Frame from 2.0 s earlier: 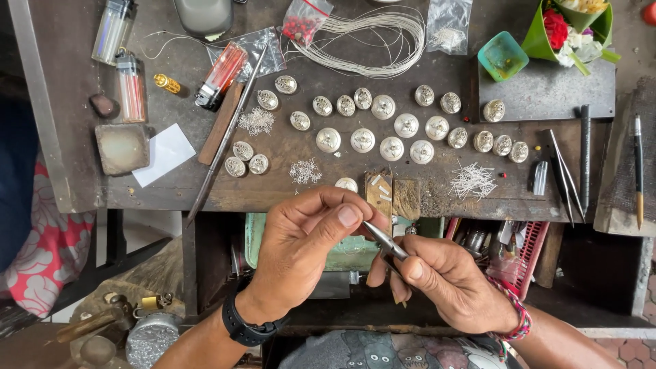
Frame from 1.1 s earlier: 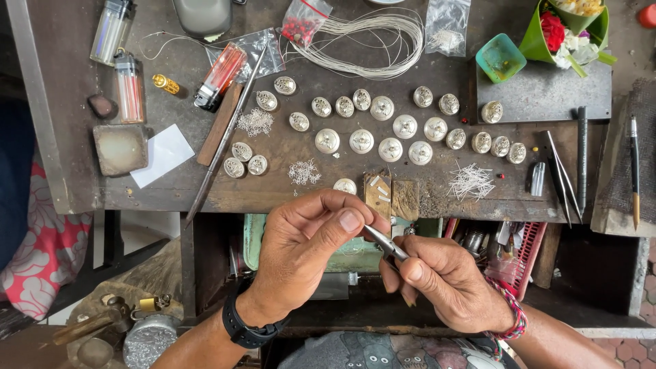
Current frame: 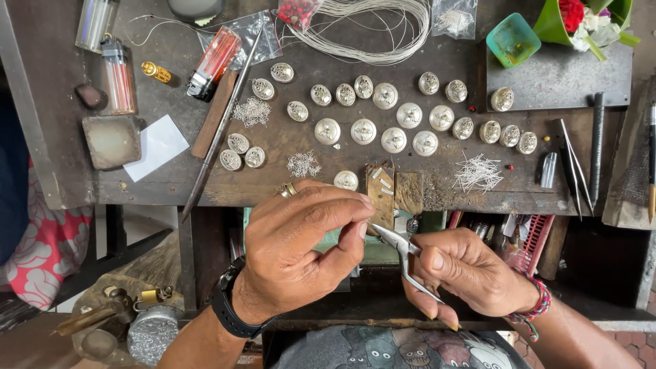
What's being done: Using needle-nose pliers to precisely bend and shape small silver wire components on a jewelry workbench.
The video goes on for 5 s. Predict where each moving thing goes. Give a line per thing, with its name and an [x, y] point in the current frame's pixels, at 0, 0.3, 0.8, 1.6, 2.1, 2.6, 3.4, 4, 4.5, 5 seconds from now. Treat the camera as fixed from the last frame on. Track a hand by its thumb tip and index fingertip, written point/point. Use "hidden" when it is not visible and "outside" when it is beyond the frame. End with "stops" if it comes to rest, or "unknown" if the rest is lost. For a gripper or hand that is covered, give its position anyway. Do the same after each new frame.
steel needle-nose pliers: [402, 245] [401, 245] [394, 249] [388, 249] [387, 248] [388, 241] [391, 234] stops
tiny silver wire piece: [368, 221] [369, 223] [365, 225] [362, 226] [362, 223] [360, 217] [361, 208] [360, 211] [362, 212] [366, 210]
left hand: [361, 211]/[366, 211] [362, 216]/[364, 214] [357, 221]/[358, 215] [353, 219]/[370, 225] [351, 214]/[365, 223] [347, 213]/[365, 214] [346, 209]/[364, 205] [349, 204]/[363, 210] [355, 210]/[365, 212] [360, 210]/[370, 209]
right hand: [427, 257]/[439, 290] [425, 260]/[442, 288] [412, 270]/[418, 294] [406, 270]/[407, 293] [404, 266]/[398, 292] [404, 262]/[405, 275] [400, 255]/[405, 252] [399, 255]/[408, 257] [403, 256]/[410, 256] [404, 252]/[412, 248]

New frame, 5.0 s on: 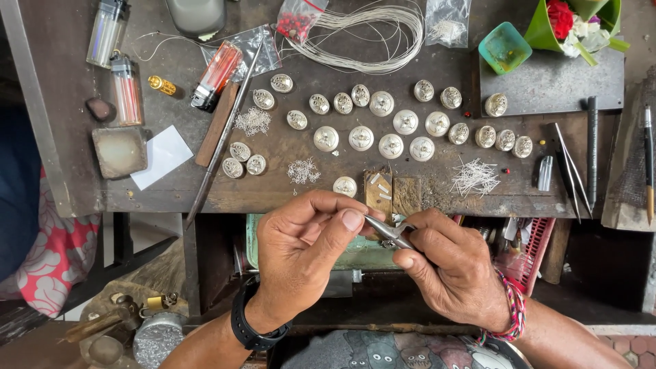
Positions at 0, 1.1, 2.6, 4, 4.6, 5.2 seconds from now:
steel needle-nose pliers: [394, 237] [404, 246] [400, 245] [441, 246] [429, 224] [409, 239]
tiny silver wire piece: [365, 215] [374, 226] [372, 221] [350, 220] [362, 219] [360, 221]
left hand: [358, 216]/[368, 214] [376, 228]/[380, 217] [372, 230]/[371, 213] [346, 225]/[343, 213] [357, 218]/[353, 204] [352, 208]/[346, 190]
right hand: [403, 257]/[411, 253] [424, 266]/[435, 271] [413, 266]/[423, 274] [452, 283]/[444, 288] [449, 258]/[455, 233] [430, 262]/[486, 256]

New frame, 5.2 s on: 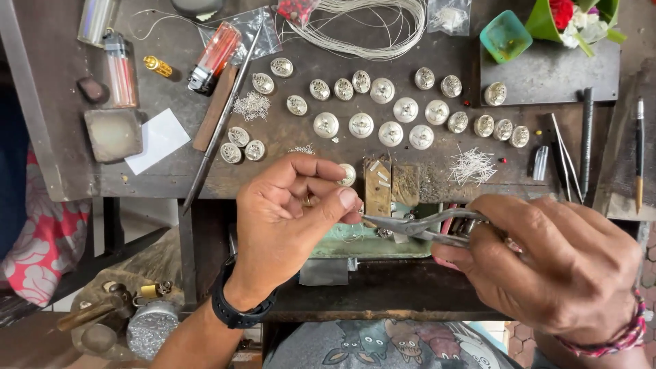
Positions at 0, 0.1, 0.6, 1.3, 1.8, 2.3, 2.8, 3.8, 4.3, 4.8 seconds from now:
steel needle-nose pliers: [408, 229] [408, 230] [399, 226] [400, 224] [400, 224] [400, 223] [407, 218] [387, 228] stops
tiny silver wire piece: [360, 210] [361, 208] [359, 213] [361, 212] [360, 211] [361, 211] [367, 203] [351, 209] [349, 210] [344, 209]
left hand: [352, 196]/[346, 179] [352, 194]/[346, 177] [358, 195]/[351, 178] [360, 196]/[353, 180] [361, 197]/[354, 181] [360, 196]/[353, 180] [355, 192]/[347, 179] [344, 197]/[328, 185] [341, 199]/[319, 182] [333, 195]/[326, 182]
right hand: [428, 251]/[483, 246] [425, 247]/[480, 247] [411, 239]/[464, 236] [412, 232]/[461, 237] [415, 231]/[460, 240] [415, 234]/[458, 236] [426, 239]/[457, 229] [412, 252]/[420, 249] [405, 251]/[414, 249] [404, 252]/[412, 249]

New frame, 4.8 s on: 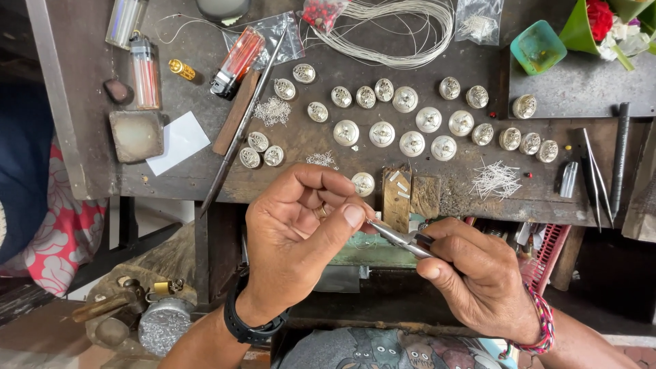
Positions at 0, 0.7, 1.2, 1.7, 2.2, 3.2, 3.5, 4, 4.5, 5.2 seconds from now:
left hand: [359, 207]/[352, 193] [361, 212]/[345, 201] [361, 213]/[345, 201] [362, 216]/[334, 199] [363, 211]/[336, 199] [362, 211]/[340, 199] stops

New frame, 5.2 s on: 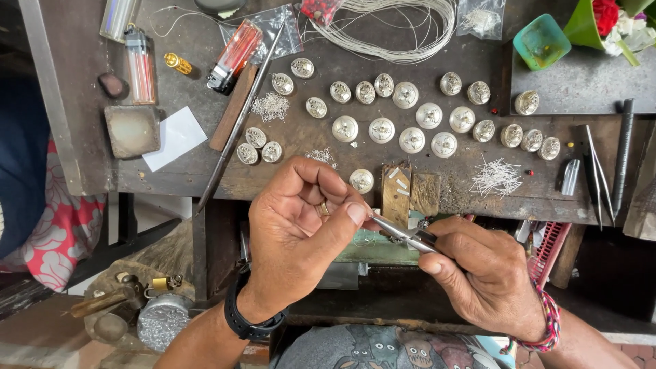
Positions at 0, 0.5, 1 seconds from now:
left hand: [360, 207]/[343, 196] [361, 211]/[326, 195] [359, 212]/[323, 197]

